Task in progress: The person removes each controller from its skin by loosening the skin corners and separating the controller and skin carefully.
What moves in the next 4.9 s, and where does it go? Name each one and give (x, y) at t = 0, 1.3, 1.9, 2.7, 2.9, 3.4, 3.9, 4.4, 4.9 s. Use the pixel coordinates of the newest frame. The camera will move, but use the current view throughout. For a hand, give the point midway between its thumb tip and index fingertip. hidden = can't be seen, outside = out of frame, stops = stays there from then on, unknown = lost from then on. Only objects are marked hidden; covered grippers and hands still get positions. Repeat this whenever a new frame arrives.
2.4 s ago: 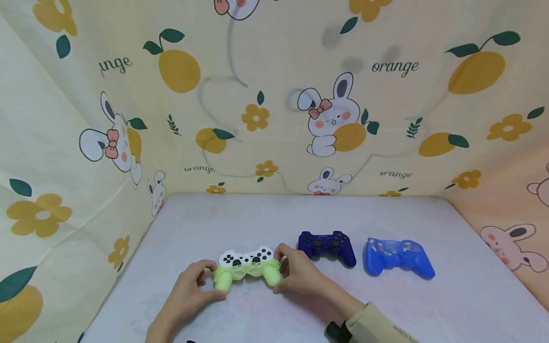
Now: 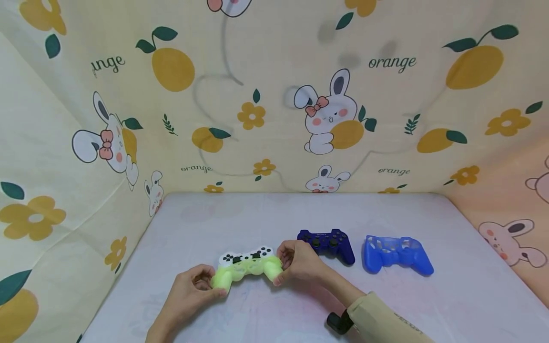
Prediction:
lime green silicone controller skin: (247, 269) (248, 276) (248, 275) (248, 277) (249, 277) (250, 278) (251, 279) (251, 282) (255, 284)
left hand: (226, 286) (227, 292) (227, 293) (227, 293) (227, 293) (229, 294) (229, 296) (230, 298) (241, 299)
right hand: (281, 272) (282, 279) (283, 279) (283, 279) (283, 280) stops

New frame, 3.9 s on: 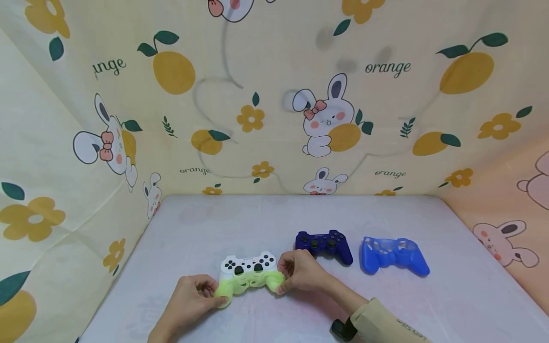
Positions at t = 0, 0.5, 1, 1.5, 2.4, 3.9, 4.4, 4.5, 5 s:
lime green silicone controller skin: (250, 280) (250, 283) (254, 285) (256, 286) (259, 285) (277, 262) (284, 270) stops
left hand: (228, 297) (229, 299) (240, 300) (243, 302) (252, 305) (260, 258) (266, 272) (266, 271) (262, 266)
right hand: (285, 284) (285, 284) (283, 285) (284, 286) (284, 284) (304, 255) (312, 260) stops

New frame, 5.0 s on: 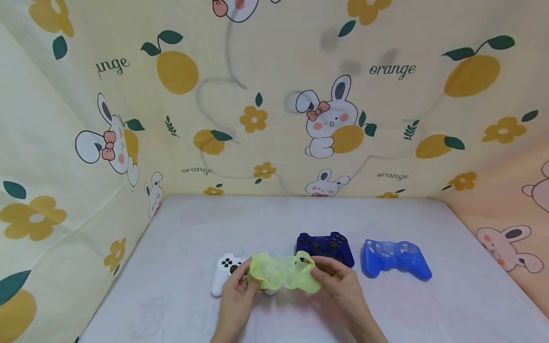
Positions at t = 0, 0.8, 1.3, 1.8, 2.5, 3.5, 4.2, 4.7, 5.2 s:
lime green silicone controller skin: (283, 272) (286, 270) (276, 272) (282, 275) (282, 273) (338, 269) (404, 295) (412, 296) (414, 296)
left hand: (263, 267) (267, 270) (252, 262) (257, 266) (257, 264) (311, 281) (385, 296) (390, 302) (361, 289)
right hand: (316, 264) (317, 263) (315, 270) (314, 270) (316, 267) (371, 260) (432, 305) (447, 306) (430, 273)

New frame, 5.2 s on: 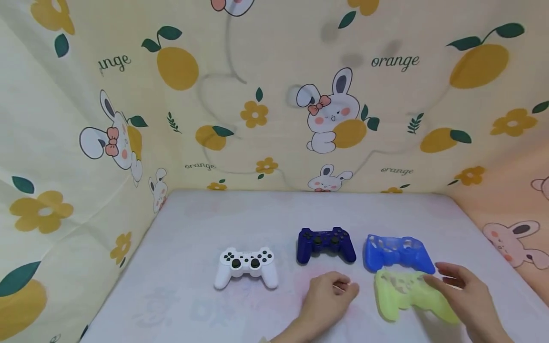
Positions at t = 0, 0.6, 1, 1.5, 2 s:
white game controller: (245, 263) (245, 263) (247, 262) (255, 268) (307, 278)
left hand: (361, 284) (251, 255) (231, 257) (240, 267) (286, 278)
right hand: (432, 269) (305, 256) (286, 260) (282, 267) (336, 276)

